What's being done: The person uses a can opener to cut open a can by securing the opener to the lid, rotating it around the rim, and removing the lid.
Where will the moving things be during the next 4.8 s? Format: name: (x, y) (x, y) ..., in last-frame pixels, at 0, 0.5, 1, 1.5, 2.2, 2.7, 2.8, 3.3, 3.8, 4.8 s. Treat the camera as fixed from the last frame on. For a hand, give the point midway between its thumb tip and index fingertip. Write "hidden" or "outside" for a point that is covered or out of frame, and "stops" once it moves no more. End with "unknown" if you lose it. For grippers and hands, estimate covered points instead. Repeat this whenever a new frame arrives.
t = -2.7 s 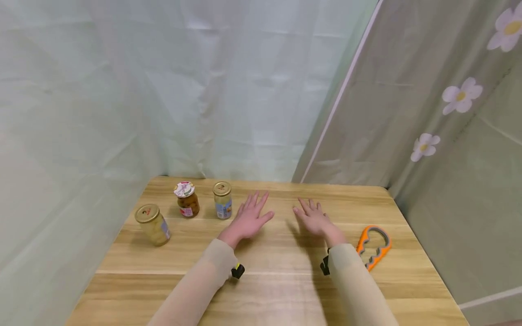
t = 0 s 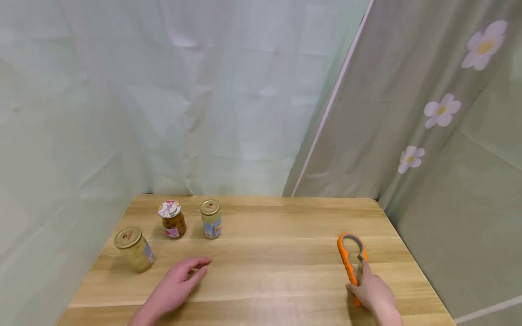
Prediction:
left hand: (200, 264) (198, 264) (198, 260) (200, 259) (195, 255) (189, 252) (189, 250) (186, 236) (193, 225) (202, 215)
right hand: (347, 274) (350, 282) (356, 280) (364, 277) (360, 279) (360, 278) (359, 277) (360, 272) stops

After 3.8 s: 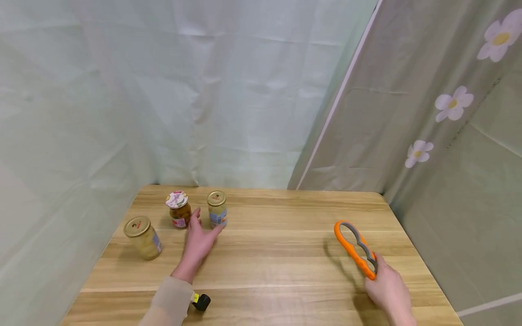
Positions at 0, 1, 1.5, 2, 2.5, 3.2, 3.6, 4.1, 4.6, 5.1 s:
orange and gray jar opener: (358, 252) (356, 249) (353, 249) (350, 251) (349, 248) (333, 234) (313, 224) (281, 216) (266, 219) (263, 221)
small glass jar with blue label: (218, 213) (218, 211) (218, 210) (217, 210) (218, 211) (242, 223) (252, 229) (257, 232) (260, 235) (261, 239)
small gold jar lid: (216, 197) (216, 197) (216, 197) (217, 197) (216, 198) (240, 208) (250, 214) (257, 217) (263, 220) (265, 221)
left hand: (200, 217) (208, 206) (214, 207) (214, 206) (216, 205) (242, 219) (252, 228) (259, 231) (263, 236) (265, 237)
right hand: (365, 267) (362, 264) (359, 263) (357, 264) (358, 261) (344, 240) (321, 230) (296, 220) (283, 218) (279, 220)

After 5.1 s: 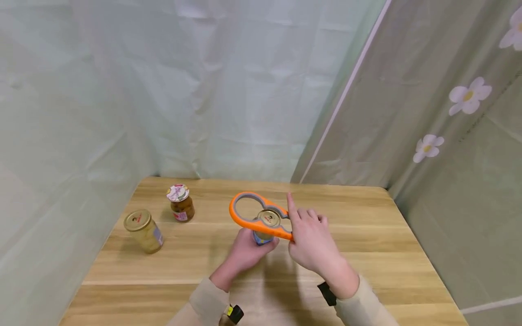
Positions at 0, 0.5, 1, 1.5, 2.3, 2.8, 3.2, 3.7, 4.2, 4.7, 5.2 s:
orange and gray jar opener: (267, 217) (265, 221) (263, 221) (267, 225) (265, 225) (266, 224) (267, 225) (268, 227) stops
small glass jar with blue label: (264, 235) (264, 237) (262, 236) (267, 242) (266, 243) (266, 243) (268, 244) (269, 245) stops
small gold jar lid: (269, 218) (269, 221) (267, 221) (272, 225) (270, 225) (271, 224) (272, 225) stops
left hand: (268, 234) (267, 233) (266, 232) (272, 237) (271, 237) (271, 236) (271, 235) (271, 235) (275, 239) stops
right hand: (283, 216) (280, 221) (283, 231) (290, 233) (287, 233) (287, 230) (288, 231) (289, 229) (293, 231) stops

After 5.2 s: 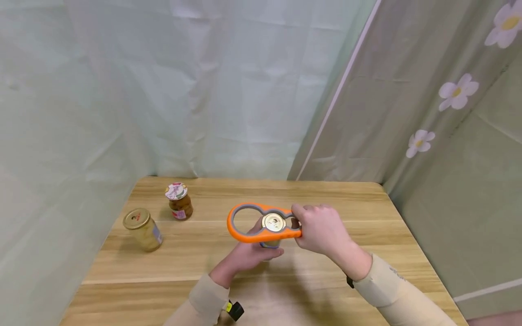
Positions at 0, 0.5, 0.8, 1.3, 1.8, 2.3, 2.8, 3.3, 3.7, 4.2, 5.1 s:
orange and gray jar opener: (269, 223) (275, 221) (279, 221) (285, 220) (298, 221) (305, 227) stops
small glass jar with blue label: (270, 242) (269, 237) (266, 232) (266, 226) (264, 225) (266, 220) (271, 207) (274, 199) (276, 195) stops
small gold jar lid: (274, 222) (280, 221) (284, 221) (289, 221) (301, 223) (309, 228) stops
left hand: (276, 234) (269, 233) (265, 233) (266, 227) (264, 225) (265, 221) (268, 208) (269, 202) (271, 199) stops
right hand: (292, 225) (298, 226) (301, 227) (306, 229) (316, 234) (323, 240) stops

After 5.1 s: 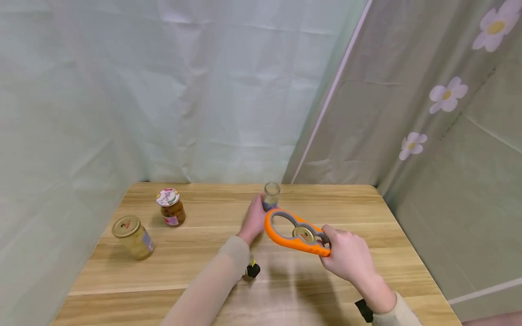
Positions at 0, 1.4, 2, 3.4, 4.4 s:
orange and gray jar opener: (301, 234) (296, 233) (286, 234) (280, 238) (278, 241)
small gold jar lid: (304, 235) (299, 235) (289, 234) (283, 238) (281, 242)
left hand: (263, 201) (247, 207) (256, 225) (272, 237) (273, 237)
right hand: (318, 247) (313, 247) (302, 244) (297, 245) (293, 245)

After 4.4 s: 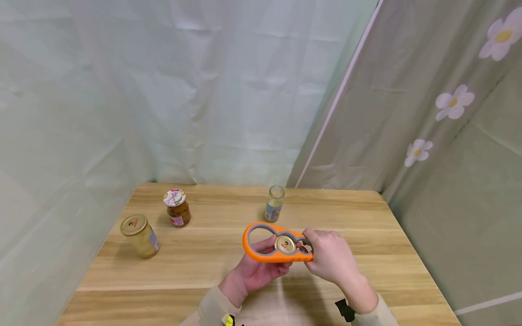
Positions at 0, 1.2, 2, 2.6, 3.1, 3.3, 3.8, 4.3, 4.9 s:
orange and gray jar opener: (281, 244) (284, 242) (282, 241) (286, 241) (287, 241) (288, 240) (292, 242) (301, 242) (306, 241)
small gold jar lid: (285, 244) (290, 245) (287, 243) (279, 240) (269, 233) (268, 233) (266, 234) (269, 232) (271, 230)
left hand: (277, 239) (280, 247) (279, 243) (270, 233) (260, 226) (259, 226) (257, 227) (259, 230) (269, 229)
right hand: (297, 248) (299, 246) (298, 246) (302, 247) (301, 246) (302, 247) (306, 249) (314, 249) (320, 250)

